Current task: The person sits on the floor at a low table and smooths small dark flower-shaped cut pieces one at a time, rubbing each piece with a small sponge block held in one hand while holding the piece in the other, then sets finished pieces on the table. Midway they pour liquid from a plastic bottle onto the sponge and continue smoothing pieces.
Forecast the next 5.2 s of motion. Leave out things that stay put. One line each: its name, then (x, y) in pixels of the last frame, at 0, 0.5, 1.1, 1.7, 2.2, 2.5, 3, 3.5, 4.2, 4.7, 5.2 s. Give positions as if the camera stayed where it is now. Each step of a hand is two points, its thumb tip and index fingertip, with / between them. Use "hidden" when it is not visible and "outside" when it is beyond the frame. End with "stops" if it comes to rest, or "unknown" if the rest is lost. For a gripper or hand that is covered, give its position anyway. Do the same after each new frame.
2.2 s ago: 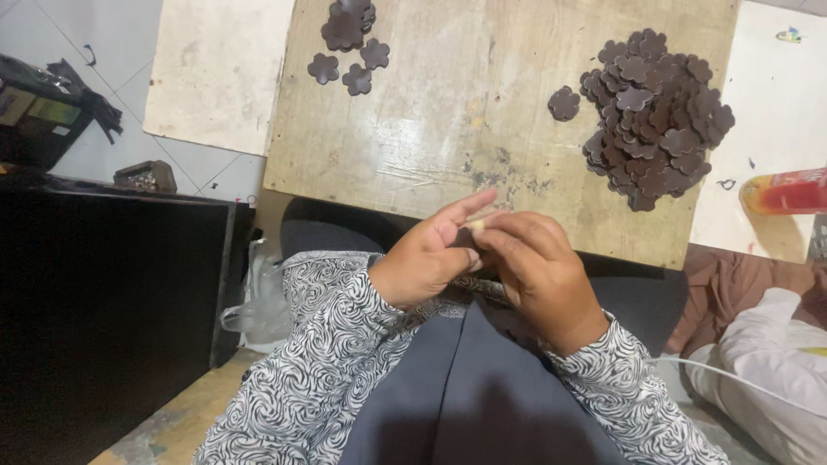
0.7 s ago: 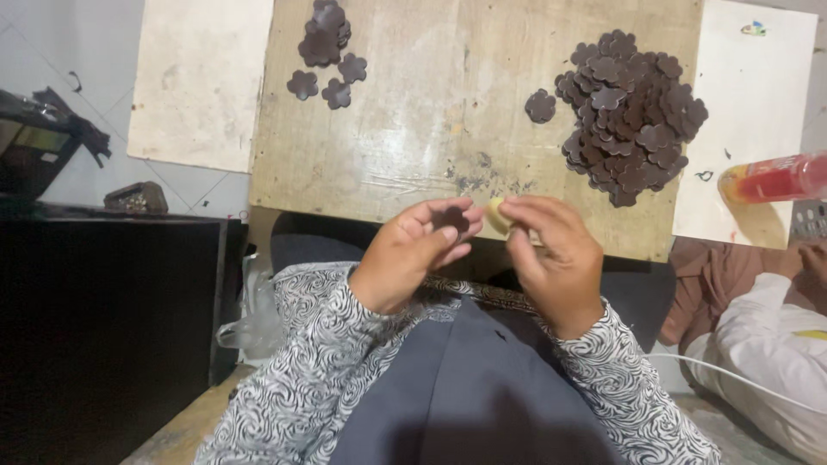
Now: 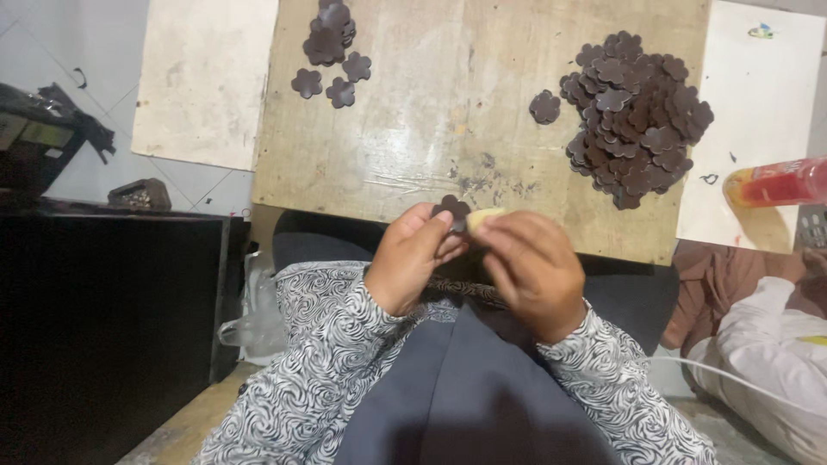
small yellow sponge block: (483, 221) (512, 219) (456, 227) (467, 235) (462, 215) (523, 204) (568, 194) (503, 194) (509, 219) (493, 204) (507, 207)
dark brown flower-shaped piece: (451, 213) (443, 215) (451, 219) (448, 214) (433, 207) (426, 204) hidden hidden hidden (303, 73) (303, 73)
left hand: (444, 218)/(458, 220) (450, 218)/(453, 211) (440, 214)/(460, 206) (435, 204)/(455, 190) (451, 224)/(471, 216) (411, 201)/(416, 195) (379, 126)/(283, 80) (340, 65)/(257, 34) (331, 85)/(258, 34) (483, 122)/(478, 96) (524, 117)/(519, 96)
right hand: (488, 248)/(485, 226) (528, 226)/(519, 197) (466, 246)/(464, 226) (476, 248)/(473, 228) (470, 243)/(466, 224) (537, 215)/(536, 202) (569, 204)/(577, 190) (519, 201)/(521, 191) (514, 229)/(513, 213) (504, 214)/(503, 200) (521, 213)/(520, 200)

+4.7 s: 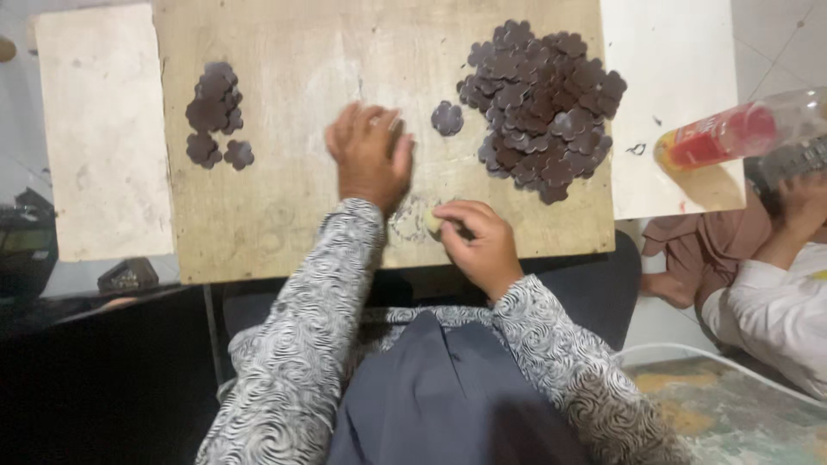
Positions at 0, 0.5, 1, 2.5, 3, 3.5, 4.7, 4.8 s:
small yellow sponge block: (434, 220) (448, 219) (479, 219) hidden hidden (446, 188) (410, 225) (426, 214)
dark brown flower-shaped piece: (447, 119) (444, 117) (448, 115) hidden (377, 215) (374, 220) (404, 255) (409, 248)
left hand: (407, 140)/(396, 116) (444, 126)/(434, 106) (447, 124)/(441, 100) (397, 249)/(391, 226) (398, 244)/(395, 220) (401, 221)/(379, 212) (417, 255)/(430, 225) (414, 254)/(426, 223)
right hand: (448, 226)/(443, 213) (464, 222)/(459, 210) (493, 224)/(490, 212) (401, 227)/(384, 215) (401, 218)/(386, 205) (462, 185)/(452, 171) (431, 235)/(427, 217) (435, 230)/(433, 213)

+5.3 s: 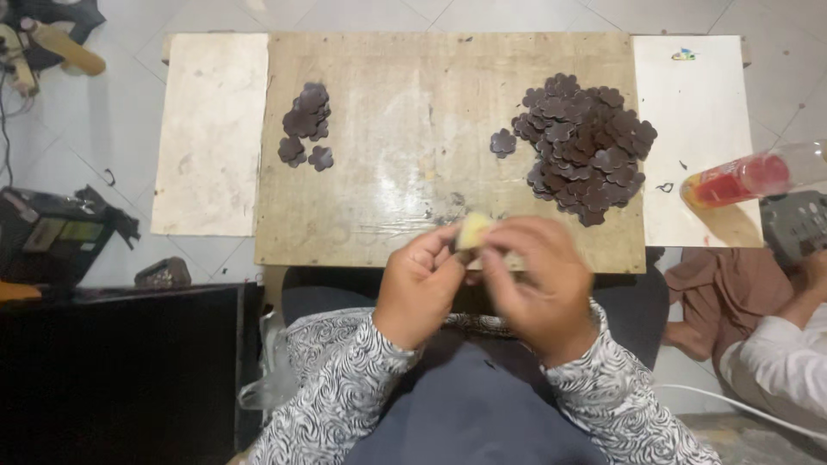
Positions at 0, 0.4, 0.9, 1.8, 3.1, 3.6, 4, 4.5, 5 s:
small yellow sponge block: (473, 231) (460, 237) (473, 234) (454, 239) (475, 219) (463, 238) (457, 244) (472, 220) (509, 220)
dark brown flower-shaped piece: (461, 249) (451, 244) (451, 233) (447, 251) (459, 245) (453, 245) (446, 240) (466, 249) (464, 243)
left hand: (466, 257)/(476, 227) (458, 255)/(471, 227) (454, 249)/(462, 226) (460, 255)/(473, 234) (460, 257)/(469, 233) (457, 255)/(472, 230) (436, 245)/(466, 223) (451, 259)/(466, 229) (450, 252)/(448, 215)
right hand: (492, 242)/(497, 227) (479, 250)/(480, 237) (479, 247)/(482, 234) (474, 251)/(475, 237) (482, 234)/(481, 219) (482, 245)/(482, 230) (474, 255)/(474, 239) (484, 236)/(482, 217) (531, 219)/(520, 210)

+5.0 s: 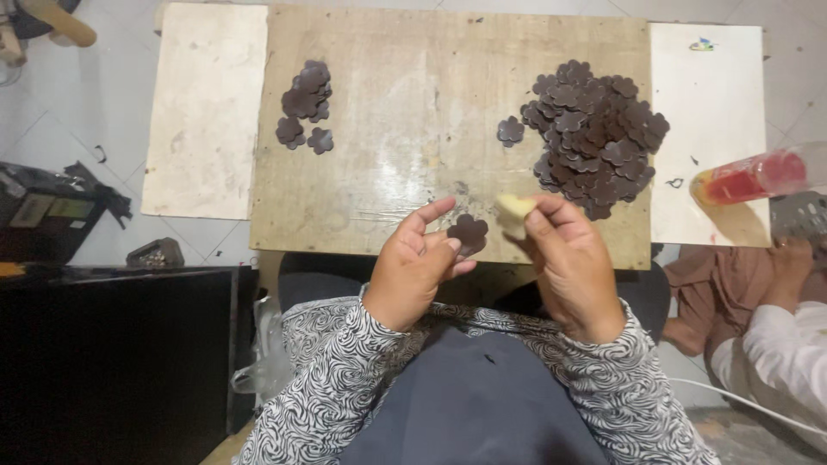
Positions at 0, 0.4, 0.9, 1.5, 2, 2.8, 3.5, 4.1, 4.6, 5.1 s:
small yellow sponge block: (514, 212) (449, 250) (473, 238) (457, 228) (469, 219) (492, 222) (475, 242) (457, 234) (472, 221) (461, 221)
dark brown flower-shaped piece: (467, 234) (436, 223) (439, 220) (446, 227) (451, 234) (455, 239) (451, 231) (450, 248) (449, 244) (455, 246)
left hand: (452, 243)/(451, 205) (418, 226)/(448, 191) (429, 230)/(458, 199) (455, 240)/(480, 229) (446, 241)/(470, 209) (449, 247)/(456, 202) (464, 239)/(469, 203) (455, 255)/(470, 237) (454, 255)/(469, 234) (449, 256)/(475, 239)
right hand: (537, 212)/(526, 201) (469, 252)/(460, 240) (486, 244)/(480, 230) (484, 241)/(473, 221) (486, 235)/(477, 214) (500, 236)/(495, 220) (489, 232)/(475, 226) (474, 236)/(463, 218) (489, 225)/(482, 211) (477, 233)/(467, 213)

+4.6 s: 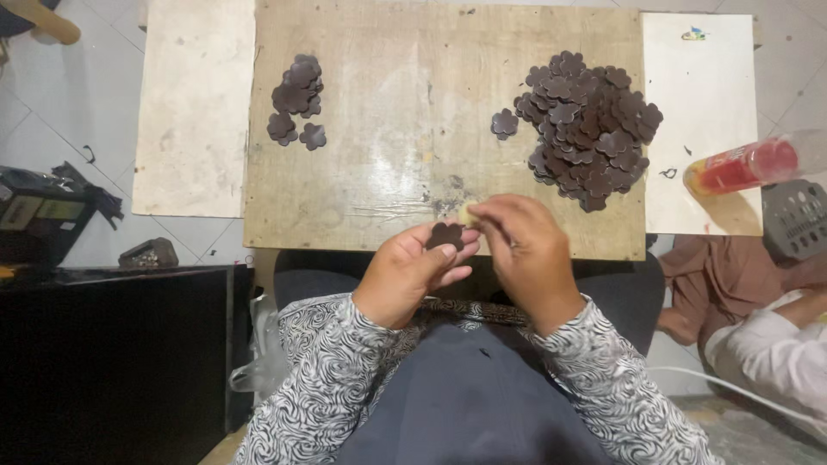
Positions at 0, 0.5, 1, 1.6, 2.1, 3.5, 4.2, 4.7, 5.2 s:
small yellow sponge block: (468, 214) (457, 214) (471, 220) (487, 233) (530, 213) (468, 186) (482, 192) (460, 217) (485, 214)
dark brown flower-shaped piece: (445, 238) (451, 239) (443, 230) (354, 184) (311, 142) stops
dark brown flower-shaped piece: (504, 123) (504, 123) (504, 123) (504, 123) (504, 123) (450, 208) (450, 214) (446, 215) (457, 213)
left hand: (450, 249)/(465, 227) (444, 250)/(470, 232) (426, 241)/(461, 216) (348, 174)/(357, 166) (460, 142)/(446, 122) (454, 217)/(466, 189) (443, 231)/(453, 200) (444, 231)/(456, 201) (451, 232)/(462, 208)
right hand: (484, 218)/(477, 204) (472, 226)/(463, 207) (482, 231)/(478, 213) (495, 238)/(493, 224) (543, 214)/(540, 203) (476, 211)/(474, 193) (491, 216)/(479, 198) (486, 237)/(476, 219) (492, 235)/(488, 216)

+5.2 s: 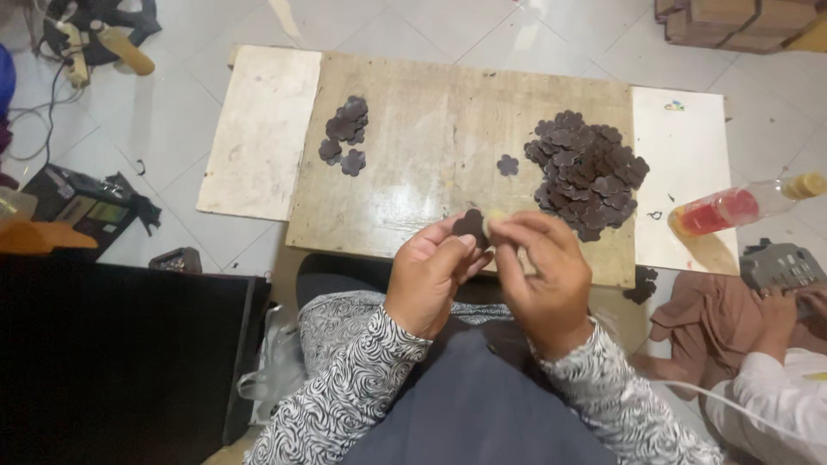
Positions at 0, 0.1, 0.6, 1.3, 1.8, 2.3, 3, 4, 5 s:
small yellow sponge block: (495, 222) (482, 232) (497, 224) (519, 229) (500, 232) (520, 226) (498, 232) (494, 244) (485, 239)
dark brown flower-shaped piece: (470, 229) (474, 223) (490, 234) (497, 250) (489, 246) (490, 242) (486, 249) (482, 249) hidden
left hand: (464, 241)/(475, 223) (468, 234)/(480, 217) (485, 244)/(496, 230) (488, 261)/(486, 236) (486, 248)/(488, 224) (483, 249)/(471, 206) (482, 250)/(465, 206) (466, 256)/(459, 224) (484, 257)/(494, 245)
right hand: (499, 241)/(497, 223) (493, 251)/(492, 231) (511, 237)/(508, 222) (521, 245)/(533, 218) (512, 246)/(517, 228) (526, 245)/(526, 228) (504, 248)/(502, 231) (503, 256)/(502, 242) (498, 253)/(503, 233)

